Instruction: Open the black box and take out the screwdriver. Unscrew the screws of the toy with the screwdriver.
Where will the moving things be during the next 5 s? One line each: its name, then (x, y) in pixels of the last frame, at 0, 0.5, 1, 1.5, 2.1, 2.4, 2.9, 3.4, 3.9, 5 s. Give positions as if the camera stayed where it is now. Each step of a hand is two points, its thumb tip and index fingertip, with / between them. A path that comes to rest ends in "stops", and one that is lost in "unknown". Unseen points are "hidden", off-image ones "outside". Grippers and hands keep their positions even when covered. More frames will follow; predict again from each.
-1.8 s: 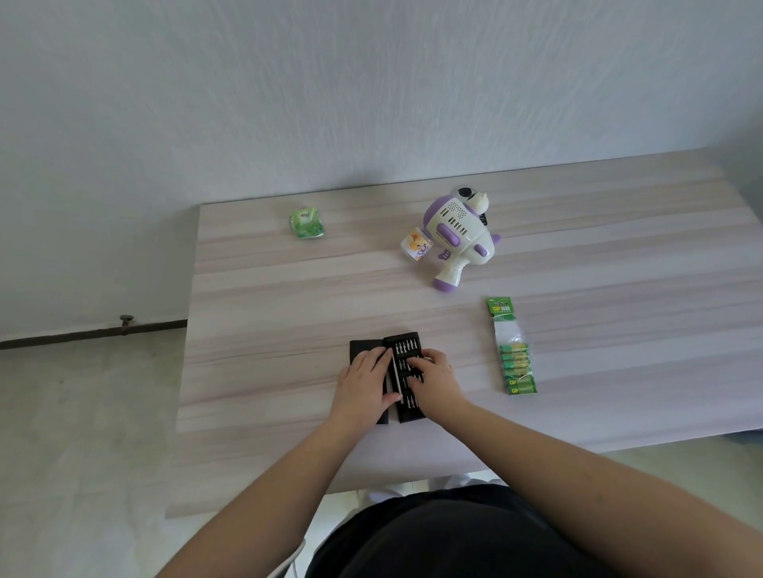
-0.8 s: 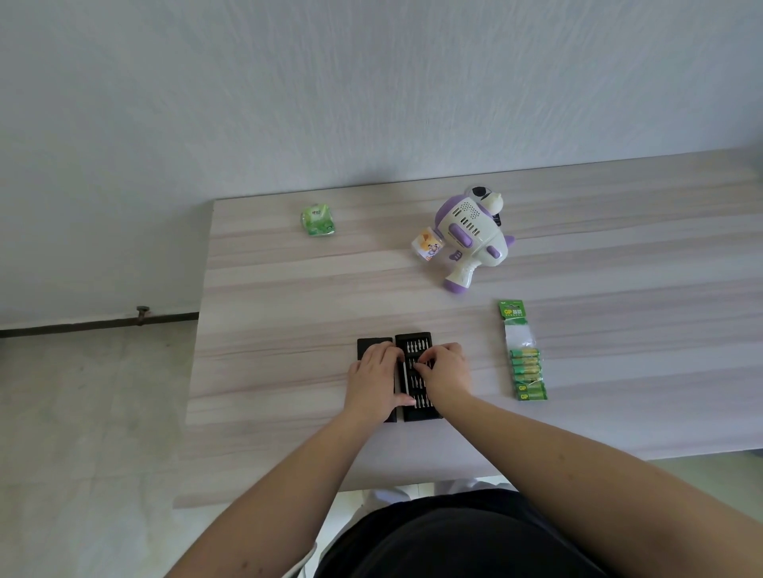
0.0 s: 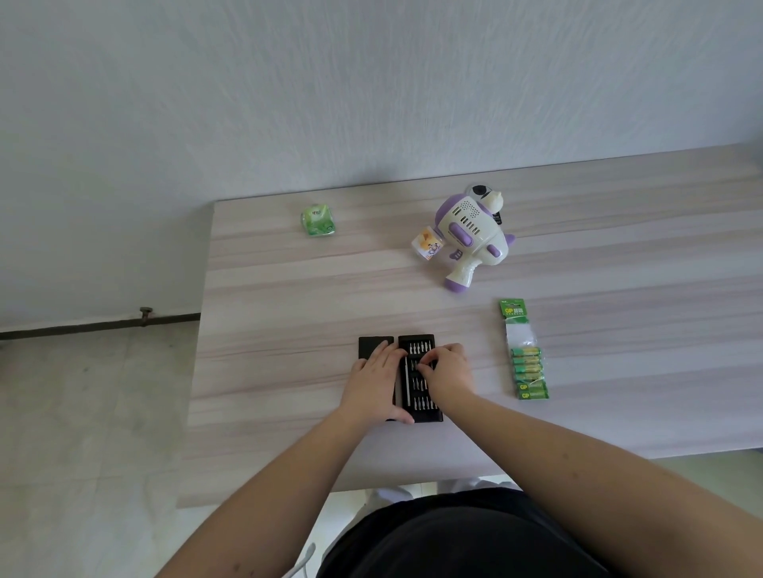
silver screwdriver: (407, 380) (407, 380) (407, 382) (410, 381) (409, 377) (407, 354) (396, 342) (370, 349) (360, 345) (507, 302)
small screwdriver bit: hidden hidden (418, 366) (419, 367) (427, 351) (421, 334) (407, 320) (386, 324) (378, 314) (521, 278)
left hand: (414, 418)/(400, 345) (415, 416)/(403, 347) (416, 418)/(402, 350) (421, 400)/(405, 360) (413, 368)/(414, 353) (409, 350)/(416, 334) (398, 342)/(408, 318) (374, 350)/(386, 325) (360, 341)/(378, 320) (496, 322)/(492, 318)
right hand: (422, 362)/(423, 362) (424, 362)/(423, 363) (424, 363)/(424, 364) (424, 363)/(423, 364) (430, 348)/(431, 349) (425, 334)/(423, 335) (412, 315)/(409, 319) (389, 324)/(387, 322) (395, 314)/(383, 309) (501, 296)/(493, 301)

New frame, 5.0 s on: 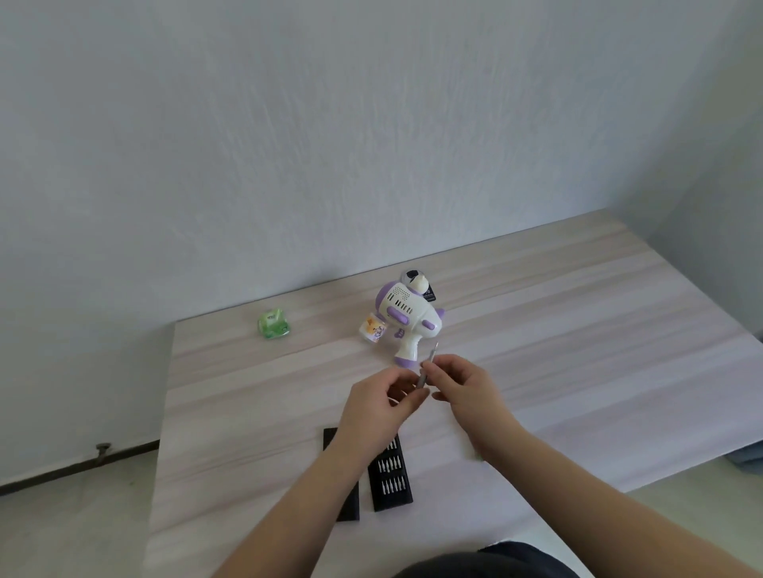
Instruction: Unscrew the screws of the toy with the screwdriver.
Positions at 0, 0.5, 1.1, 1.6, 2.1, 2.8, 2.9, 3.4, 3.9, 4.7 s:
silver screwdriver: (427, 368) (466, 344) (472, 332) (470, 340) (449, 354) (428, 367) (427, 367) (422, 351) (413, 354) (413, 355)
small screwdriver bit: (436, 346) (470, 312) (462, 305) (454, 315) (432, 336) (406, 359) (405, 359) (395, 345) (390, 354) (391, 356)
white and purple toy gun: (409, 313) (413, 311) (409, 322) (409, 339) (396, 355) (391, 362) stops
white and purple battery cover: hidden hidden hidden (437, 333) (422, 351) (408, 364) (408, 365) (407, 365) hidden hidden
left hand: (425, 388)/(422, 385) (421, 310)/(412, 296) (426, 291)/(403, 285) (421, 309)/(405, 297) (399, 335)/(386, 316) (397, 373)/(369, 320) (396, 372)/(376, 318) (402, 372)/(378, 335) stops
right hand: (424, 364)/(419, 369) (464, 328)/(460, 332) (469, 315)/(460, 322) (464, 325)/(455, 332) (445, 348)/(436, 350) (428, 368)/(425, 366) (427, 364)/(423, 363) (412, 352)/(413, 350) (407, 352)/(408, 358) (406, 355)/(408, 359)

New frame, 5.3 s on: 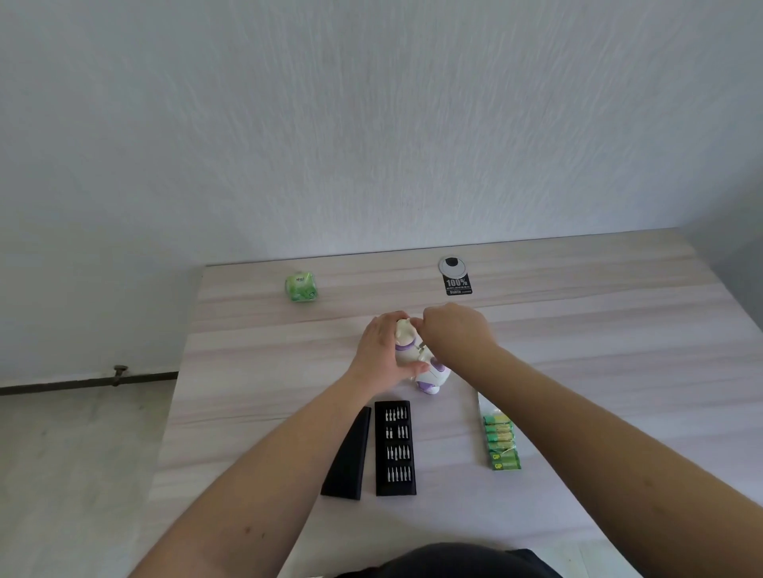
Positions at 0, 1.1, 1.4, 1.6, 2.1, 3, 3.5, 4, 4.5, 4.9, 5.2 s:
silver screwdriver: hidden hidden hidden hidden hidden hidden hidden hidden (429, 337) (447, 338) (462, 419)
small screwdriver bit: hidden hidden hidden hidden hidden hidden hidden hidden hidden (425, 336) (439, 406)
right hand: (434, 340)/(426, 328) (429, 334)/(435, 334) (426, 333)/(427, 332) (413, 319)/(437, 333) (419, 324)/(435, 330) (424, 337)/(424, 328) (430, 324)/(429, 323) (433, 328)/(430, 326) (431, 324)/(433, 320) (455, 325)/(457, 341) (463, 420)/(455, 417)

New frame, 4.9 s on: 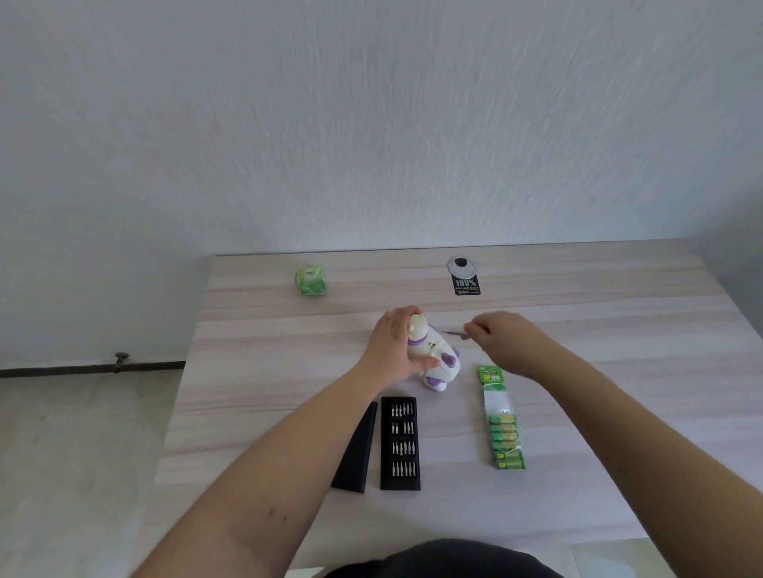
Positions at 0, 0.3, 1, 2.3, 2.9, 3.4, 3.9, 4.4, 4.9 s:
silver screwdriver: (461, 334) (472, 415) (444, 447) stops
small screwdriver bit: (439, 331) (449, 401) (438, 418) stops
right hand: (468, 322)/(469, 339) (472, 417)/(463, 414) (439, 445)/(449, 447) (440, 336)/(438, 339) (446, 345)/(441, 334) (447, 374)/(447, 380) (441, 430)/(439, 430) (448, 429)/(440, 429) (445, 424)/(443, 430)

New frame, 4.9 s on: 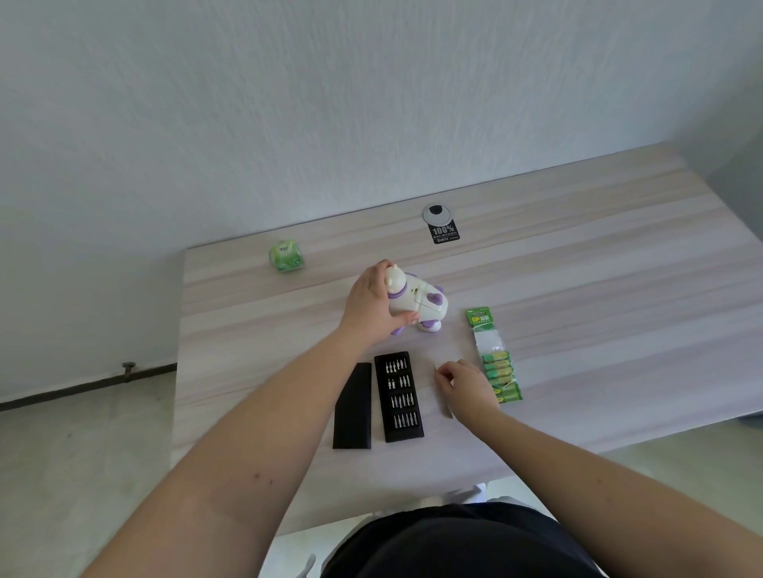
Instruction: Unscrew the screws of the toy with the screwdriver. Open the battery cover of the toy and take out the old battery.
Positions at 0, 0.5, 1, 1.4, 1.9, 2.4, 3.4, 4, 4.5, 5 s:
white and purple battery cover: (434, 298) (433, 298) (432, 297) (430, 297) (431, 297) (428, 296) hidden (440, 281) (518, 318) (527, 336)
right hand: (439, 371)/(438, 378) (481, 333)/(472, 338) (426, 282)/(428, 270) (415, 289)/(421, 279) (412, 288)/(421, 280) (418, 288)/(426, 296) (428, 300)/(422, 293) (451, 273)/(441, 279) (531, 299)/(516, 308) (527, 320)/(528, 323)

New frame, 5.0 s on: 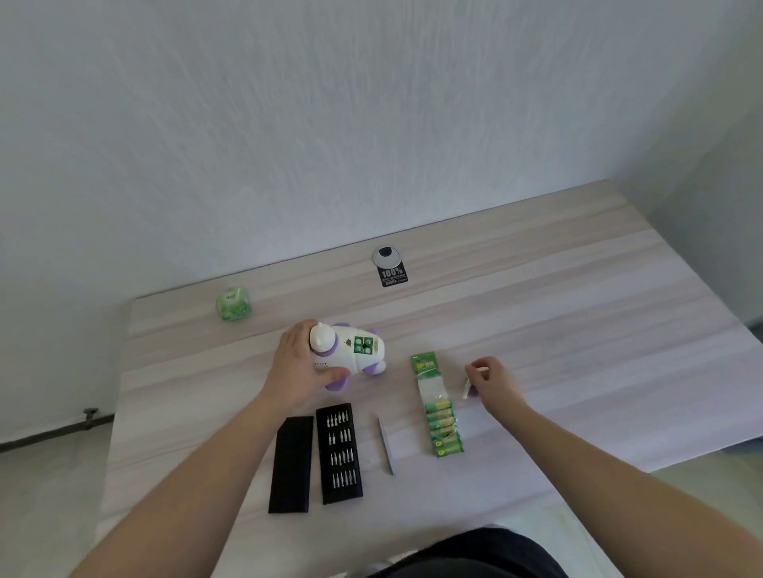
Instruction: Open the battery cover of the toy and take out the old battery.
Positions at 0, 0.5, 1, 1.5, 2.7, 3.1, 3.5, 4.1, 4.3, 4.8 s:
white and purple toy gun: (347, 350) (345, 348) (346, 351) (342, 356) (359, 338) (368, 333) (385, 320) (354, 308) (347, 304) (359, 309)
white and purple battery cover: (470, 383) (452, 375) stops
bunch of green batteries: (362, 344) (362, 343) (365, 344) hidden hidden (376, 356) (388, 348) (383, 341) (385, 339) (397, 356)
left hand: (346, 374)/(319, 328) (347, 373)/(317, 327) (339, 386)/(324, 329) (329, 387)/(340, 346) (350, 352)/(379, 291) (369, 348)/(391, 294) (382, 336)/(415, 278) (359, 317)/(371, 260) (343, 322)/(358, 253) (355, 345)/(354, 279)
right hand: (468, 367)/(472, 369) (475, 354)/(477, 366) (420, 361)/(406, 353) (369, 352)/(364, 335) (372, 322)/(344, 323) (380, 330)/(363, 326) (392, 321)/(379, 322) (400, 320)/(384, 326) (402, 319)/(388, 324) (403, 334)/(394, 333)

